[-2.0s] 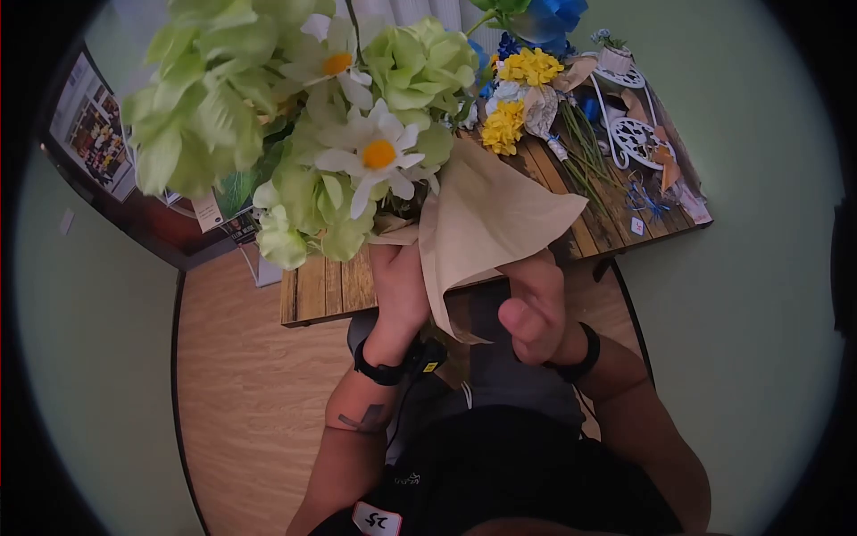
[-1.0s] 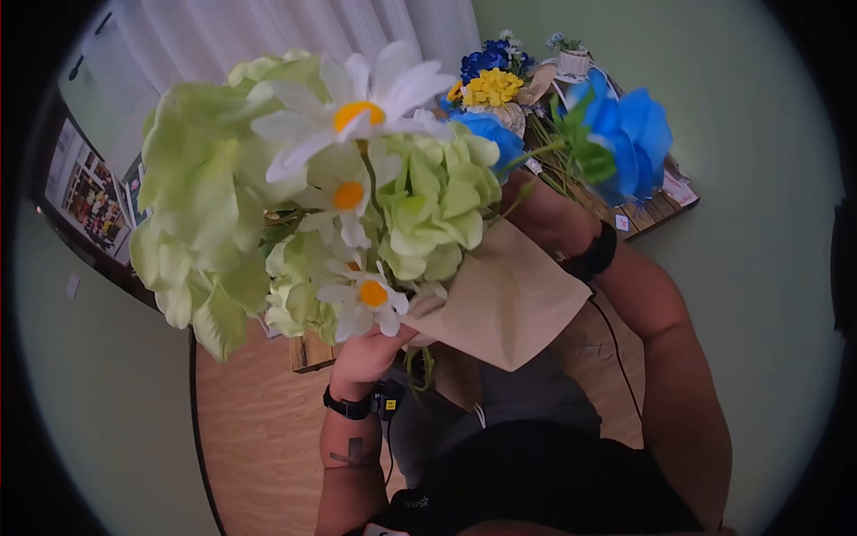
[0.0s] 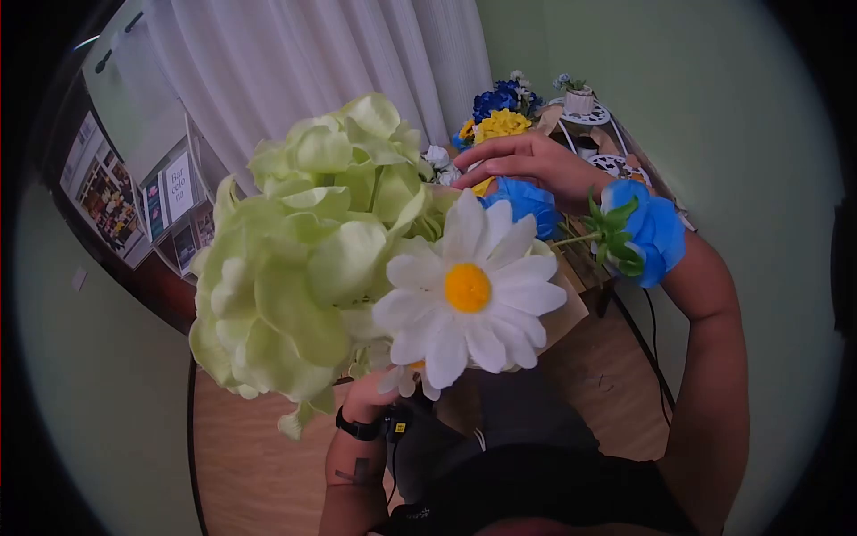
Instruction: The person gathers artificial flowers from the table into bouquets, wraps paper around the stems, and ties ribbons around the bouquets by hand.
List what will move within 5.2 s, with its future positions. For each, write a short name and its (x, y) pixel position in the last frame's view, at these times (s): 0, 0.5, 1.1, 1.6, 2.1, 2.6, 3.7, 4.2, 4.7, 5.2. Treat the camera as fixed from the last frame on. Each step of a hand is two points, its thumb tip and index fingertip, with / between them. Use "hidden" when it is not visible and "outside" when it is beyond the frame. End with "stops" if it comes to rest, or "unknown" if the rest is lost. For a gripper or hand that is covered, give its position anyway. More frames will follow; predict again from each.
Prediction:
green, white and blue flower bouquet: (388, 275) (398, 296) (406, 356) (404, 334) (375, 278) (348, 235) (331, 242) (337, 234) (360, 236) (403, 233)
brown wrapping paper sheet: (565, 306) (461, 209) (461, 242) (550, 313) (526, 291) (478, 241) (433, 246) (461, 260) (474, 288) (514, 309)
left hand: (417, 355)/(409, 316) (417, 363)/(415, 320) (407, 348)/(401, 307) (414, 346)/(403, 303) (404, 360)/(394, 326) (402, 319)/(395, 297) (398, 314)/(413, 298) (374, 322)/(401, 301) (375, 348)/(400, 317) (384, 344)/(425, 328)
right hand: (489, 173)/(463, 176) (505, 182)/(487, 207) (483, 257)/(486, 275) (477, 208)/(465, 202) (503, 220)/(495, 223) (536, 180)/(506, 198) (410, 319)/(402, 293) (459, 217)/(464, 162) (483, 227)/(460, 193) (545, 168)/(523, 126)

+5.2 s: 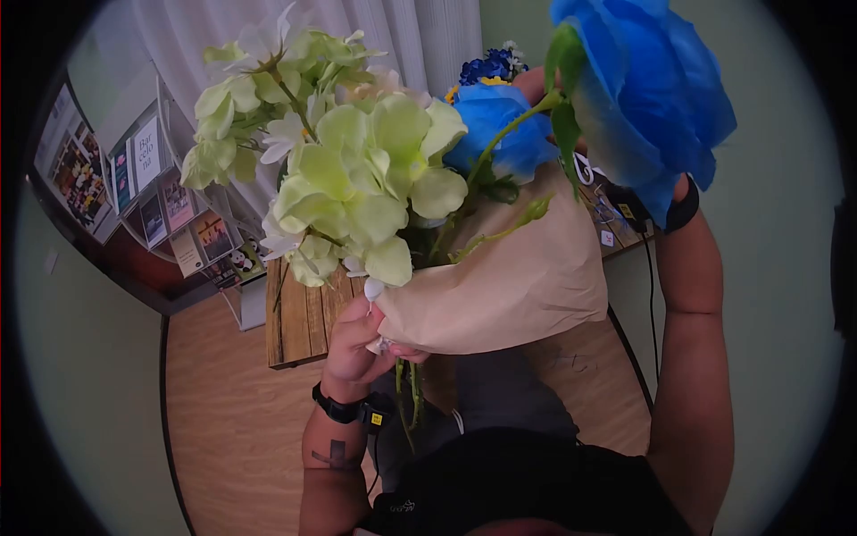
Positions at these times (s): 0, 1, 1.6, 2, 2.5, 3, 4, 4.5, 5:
green, white and blue flower bouquet: (395, 188) (412, 169) (295, 155) (293, 187) (314, 200) (303, 217) (295, 213) (322, 224) (301, 180)
brown wrapping paper sheet: (509, 275) hidden (398, 109) (393, 143) (414, 182) (420, 197) (407, 204) (419, 194) (433, 182)
left hand: (368, 307)/(412, 291) (390, 289)/(401, 273) (355, 236)/(360, 248) (360, 242)/(370, 233) (370, 260)/(386, 238) (371, 300)/(366, 272) (362, 304)/(386, 296) (368, 295)/(364, 273) (379, 293)/(357, 284)
right hand: (548, 135)/(530, 90) (520, 82)/(496, 77) (507, 174)/(472, 162) (379, 282)/(372, 260) (393, 269)/(374, 280) (396, 284)/(375, 305) (402, 303)/(373, 305) (405, 295)/(384, 306) (401, 276)/(407, 277)

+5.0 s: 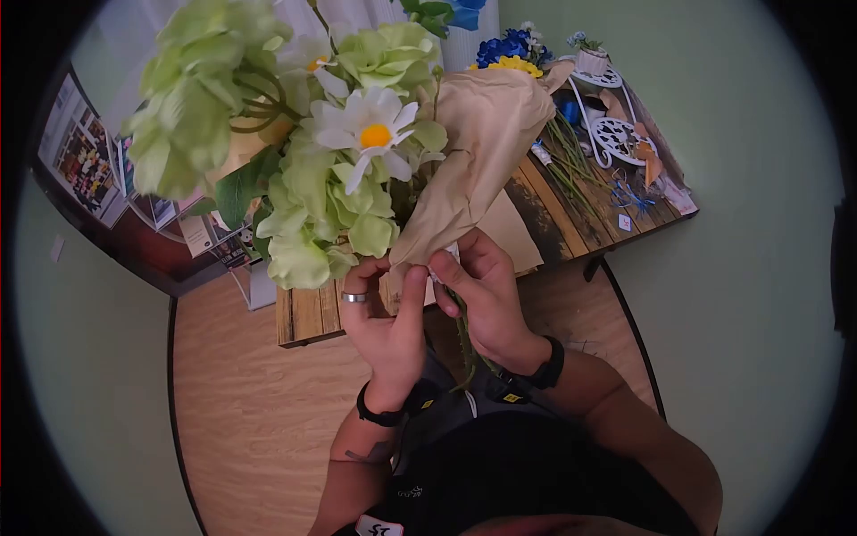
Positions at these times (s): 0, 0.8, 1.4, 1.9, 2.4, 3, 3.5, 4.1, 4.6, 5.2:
green, white and blue flower bouquet: (328, 147) (317, 162) (364, 145) (368, 140) (383, 135) (341, 142) (328, 140) (289, 172) (299, 175) (299, 183)
brown wrapping paper sheet: (475, 154) (451, 160) (493, 163) (504, 162) (499, 168) (456, 160) (437, 156) (386, 197) (399, 202) (401, 207)
thin blue ribbon: hidden hidden hidden hidden hidden hidden hidden (626, 189) (632, 181) (638, 162)
left hand: (413, 271)/(388, 261) (386, 264)/(384, 250) (417, 236)/(413, 240) (433, 248)/(435, 244) (427, 245)/(452, 247) (433, 228)/(456, 227) (396, 223)/(416, 247) (353, 259)/(371, 265) (363, 264)/(383, 267) (361, 268)/(380, 275)
right hand: (439, 254)/(443, 255) (424, 261)/(430, 267) (463, 249)/(452, 260) (470, 242)/(458, 249) (468, 237)/(444, 250) (456, 256)/(455, 241) (465, 292)/(462, 280) (632, 196)/(630, 196) (639, 182)/(638, 181) (648, 160)/(644, 157)

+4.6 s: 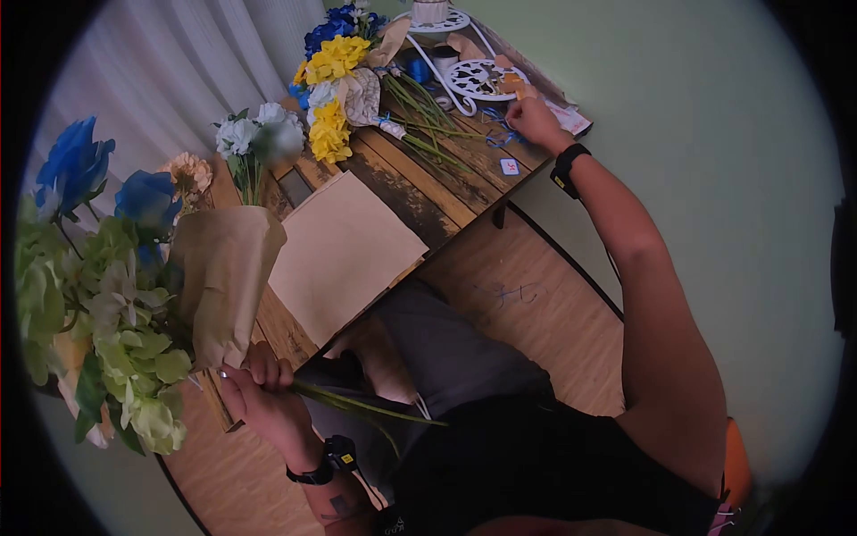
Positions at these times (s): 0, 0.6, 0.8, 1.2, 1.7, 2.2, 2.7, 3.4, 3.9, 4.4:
green, white and blue flower bouquet: (127, 308) (134, 312) (134, 313) (133, 305) (128, 307) (172, 290) (205, 237) (202, 258) (214, 242) (217, 210)
brown wrapping paper sheet: (228, 279) (233, 282) (234, 282) (235, 279) (229, 280) (259, 270) (301, 252) (306, 275) (312, 249) (214, 301)
thin blue ribbon: (503, 121) (504, 99) (502, 90) (510, 75) (521, 70) (409, 252) hidden hidden hidden hidden
left hand: (223, 362)/(243, 355) (225, 365)/(246, 362) (224, 364)/(247, 367) (228, 363)/(248, 363) (224, 365)/(246, 367) (254, 349)/(266, 354) (291, 347)/(298, 342) (291, 359)/(299, 355) (289, 373)/(304, 373) (250, 347)/(279, 328)
right hand: (512, 120)/(512, 118) (515, 92)/(510, 91) (510, 91)/(504, 87) (512, 76)/(508, 76) (512, 71)/(508, 67) (390, 235)/(384, 244) (306, 312)/(299, 294) (315, 360)/(294, 334) (308, 375)/(280, 332) (263, 333)/(250, 298)

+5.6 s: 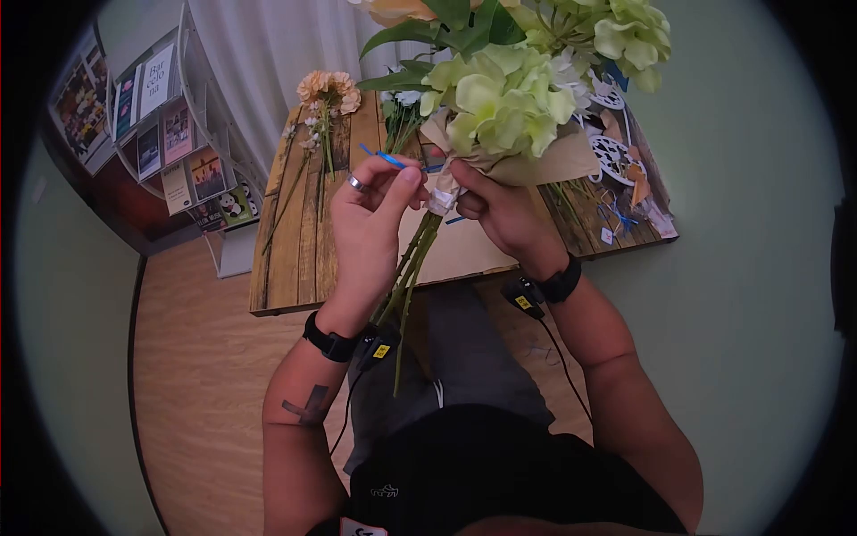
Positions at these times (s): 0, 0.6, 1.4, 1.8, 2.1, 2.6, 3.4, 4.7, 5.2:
green, white and blue flower bouquet: (502, 107) (496, 111) (442, 136) (429, 124) (430, 117) (428, 140) (419, 165) (421, 169) (458, 170)
brown wrapping paper sheet: (536, 161) (485, 166) (430, 165) (439, 159) (447, 147) (447, 170) (455, 191) (462, 194) (443, 202)
thin blue ribbon: (399, 163) (417, 185) (413, 175) (399, 174) (392, 162) (403, 200) (411, 225) (435, 223) (456, 213)
left hand: (413, 171)/(416, 168) (423, 200)/(421, 195) (386, 186)/(388, 177) (384, 170)/(387, 166) (390, 166)/(391, 163) (407, 198)/(404, 198) (419, 228)/(419, 228) (434, 231)/(430, 229) (446, 225)/(444, 223)
right hand: (456, 163)/(435, 157) (427, 140)/(406, 141) (433, 159)/(416, 172) (421, 160)/(408, 180) (415, 159)/(410, 178) (409, 190)/(409, 186) (419, 213)/(415, 218) (444, 223)/(439, 221) (453, 232)/(451, 219)

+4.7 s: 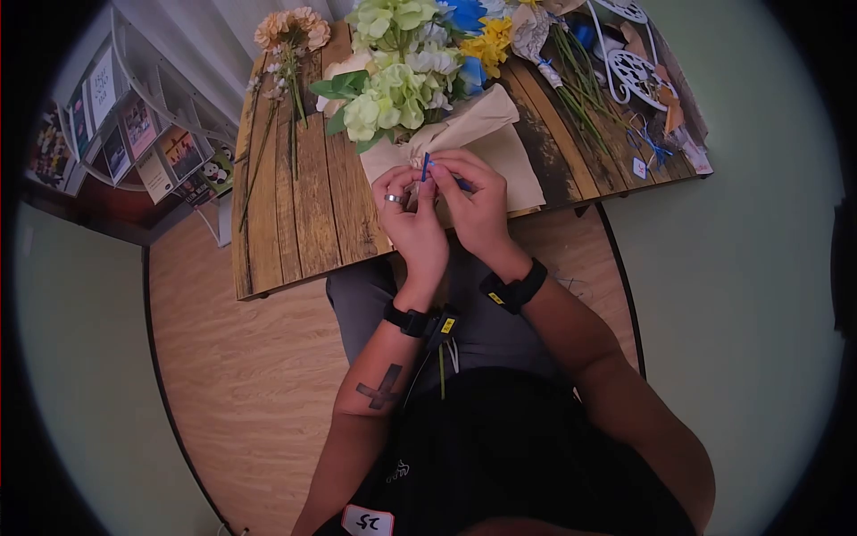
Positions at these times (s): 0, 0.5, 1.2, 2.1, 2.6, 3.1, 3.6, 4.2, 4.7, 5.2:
green, white and blue flower bouquet: (402, 100) (453, 96) (471, 104) (445, 102) (422, 79) (414, 86) (419, 93) (405, 95) (430, 101) (432, 106)
brown wrapping paper sheet: (462, 127) (437, 139) (434, 134) (423, 142) (428, 135) (429, 139) (428, 141) (438, 135) (441, 148) (442, 153)
thin blue ribbon: (428, 169) (456, 152) (440, 166) (421, 167) (401, 158) (406, 170) (409, 174) (412, 175) (422, 172) (424, 178)
left hand: (430, 178)/(424, 176) (444, 170)/(441, 167) (426, 167)/(422, 164) (421, 176)/(418, 171) (413, 176)/(411, 170) (403, 173)/(398, 171) (404, 176)/(401, 173) (401, 178)/(402, 175) (411, 178)/(413, 174) (416, 183)/(421, 175)
right hand: (440, 169)/(434, 167) (455, 176)/(450, 160) (452, 173)/(452, 166) (443, 173)/(436, 166) (418, 164)/(413, 163) (422, 169)/(422, 147) (417, 178)/(413, 170) (423, 173)/(419, 171) (431, 178)/(430, 166) (430, 182)/(427, 171)

